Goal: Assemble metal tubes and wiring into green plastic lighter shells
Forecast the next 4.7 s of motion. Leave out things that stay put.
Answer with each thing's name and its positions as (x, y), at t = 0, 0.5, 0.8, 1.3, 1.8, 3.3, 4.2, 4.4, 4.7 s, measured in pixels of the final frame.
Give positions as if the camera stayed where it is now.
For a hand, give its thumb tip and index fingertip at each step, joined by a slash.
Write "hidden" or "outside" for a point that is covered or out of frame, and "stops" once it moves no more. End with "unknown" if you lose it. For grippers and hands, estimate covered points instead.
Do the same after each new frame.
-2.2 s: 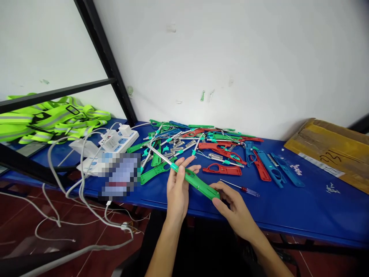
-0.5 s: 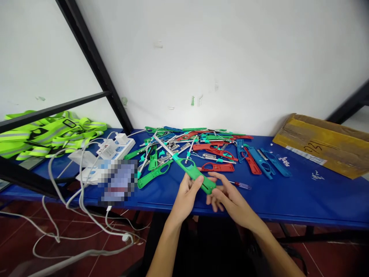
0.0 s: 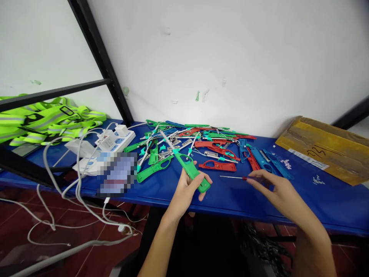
assembled green lighter: (188, 165) (198, 165) (198, 169) (197, 168) (203, 168) (201, 160) (194, 155) stops
red-handled screwdriver: (243, 178) (230, 185) (233, 180) hidden hidden (220, 197) (220, 194) (216, 191) (220, 194)
left hand: (204, 171)/(198, 161) (199, 167)/(203, 167) (198, 167)/(203, 172) (190, 166)/(197, 160) (194, 170)/(199, 162) (195, 166)/(196, 156) (191, 164)/(188, 154) stops
right hand: (245, 180)/(247, 178) (235, 180)/(234, 180) (222, 181)/(220, 187) (196, 202)/(194, 178) (198, 198)/(193, 183) (222, 199)/(217, 196) (219, 199)/(217, 192) (220, 194)/(227, 199) (219, 197)/(222, 196)

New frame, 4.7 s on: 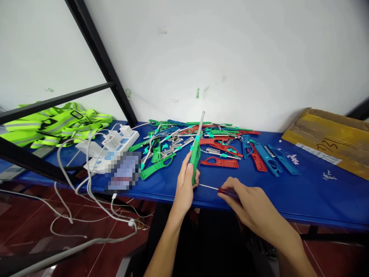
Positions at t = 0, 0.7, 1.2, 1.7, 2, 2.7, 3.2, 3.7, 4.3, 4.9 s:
right hand: (220, 193)/(223, 192) (217, 193)/(218, 187) (217, 193)/(218, 190) (214, 195)/(219, 194) (214, 191)/(217, 191) (218, 188)/(223, 194) (215, 189)/(219, 189) (215, 192)/(213, 186) (211, 196)/(212, 193) (214, 192)/(218, 194)

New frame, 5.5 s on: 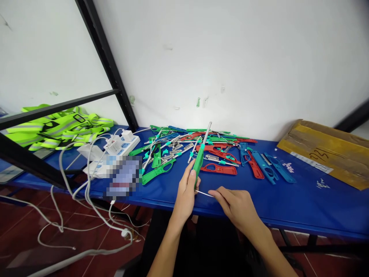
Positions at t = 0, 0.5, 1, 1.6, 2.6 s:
red-handled screwdriver: (212, 196) (214, 197) (215, 196) (220, 200) (223, 184)
left hand: (195, 167)/(195, 160) (196, 167)/(195, 161) (196, 168)/(196, 161) (196, 168)/(195, 162) (195, 168)/(200, 183)
right hand: (211, 196)/(216, 199) (215, 199)/(214, 198) (217, 197)/(216, 198) (213, 201)/(215, 199) (223, 185)/(224, 183)

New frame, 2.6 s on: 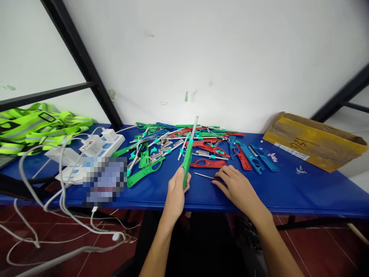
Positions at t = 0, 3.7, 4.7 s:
green lighter shell half: (145, 172) (153, 166) (177, 164)
left hand: (184, 165)/(190, 180) (162, 168)/(161, 161) (177, 174)/(179, 165)
right hand: (213, 180)/(214, 178) (217, 216)/(212, 202) (213, 153)/(208, 146)

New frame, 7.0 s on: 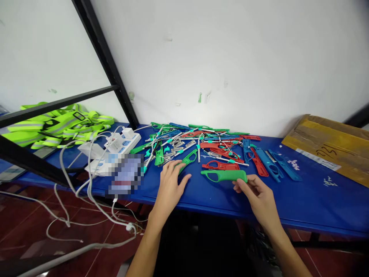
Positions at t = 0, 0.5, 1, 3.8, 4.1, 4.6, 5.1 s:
green lighter shell half: (186, 162) (199, 157) stops
green lighter shell half: (225, 175) (230, 176) (211, 173) (225, 180) stops
green lighter shell half: (159, 155) (161, 155) (156, 155) (182, 157) stops
metal tube with teal collar and wiring: hidden hidden hidden hidden (207, 154) (195, 166) (200, 173)
left hand: (189, 173)/(188, 166) (163, 162)/(164, 159) (156, 163)/(158, 163) (209, 173)/(211, 151) (212, 156)/(216, 151) (199, 164)/(194, 160) (195, 170)/(190, 170)
right hand: (237, 179)/(238, 184) (237, 188)/(238, 189) (220, 190)/(214, 181) unknown

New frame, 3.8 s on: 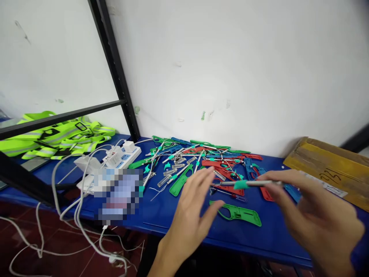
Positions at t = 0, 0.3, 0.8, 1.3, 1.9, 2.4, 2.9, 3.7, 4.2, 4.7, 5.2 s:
green lighter shell half: (238, 213) (238, 213) (238, 213) (238, 213) (230, 201) (230, 202) (229, 208) (236, 213) (235, 209) (233, 208) (238, 212)
metal tube with teal collar and wiring: hidden (213, 178) (199, 189) (203, 197) (200, 199) (208, 201) (202, 202) (202, 203) (200, 204) (212, 207) (213, 209)
left hand: (215, 199)/(218, 175) (220, 181)/(223, 175) (204, 187)/(197, 181) (198, 193)/(192, 192) (191, 196)/(189, 198) (206, 204)/(212, 196) (207, 205)/(215, 201) (207, 205)/(210, 205) (206, 208)/(211, 207) (217, 195)/(218, 188) (242, 177)/(244, 178)

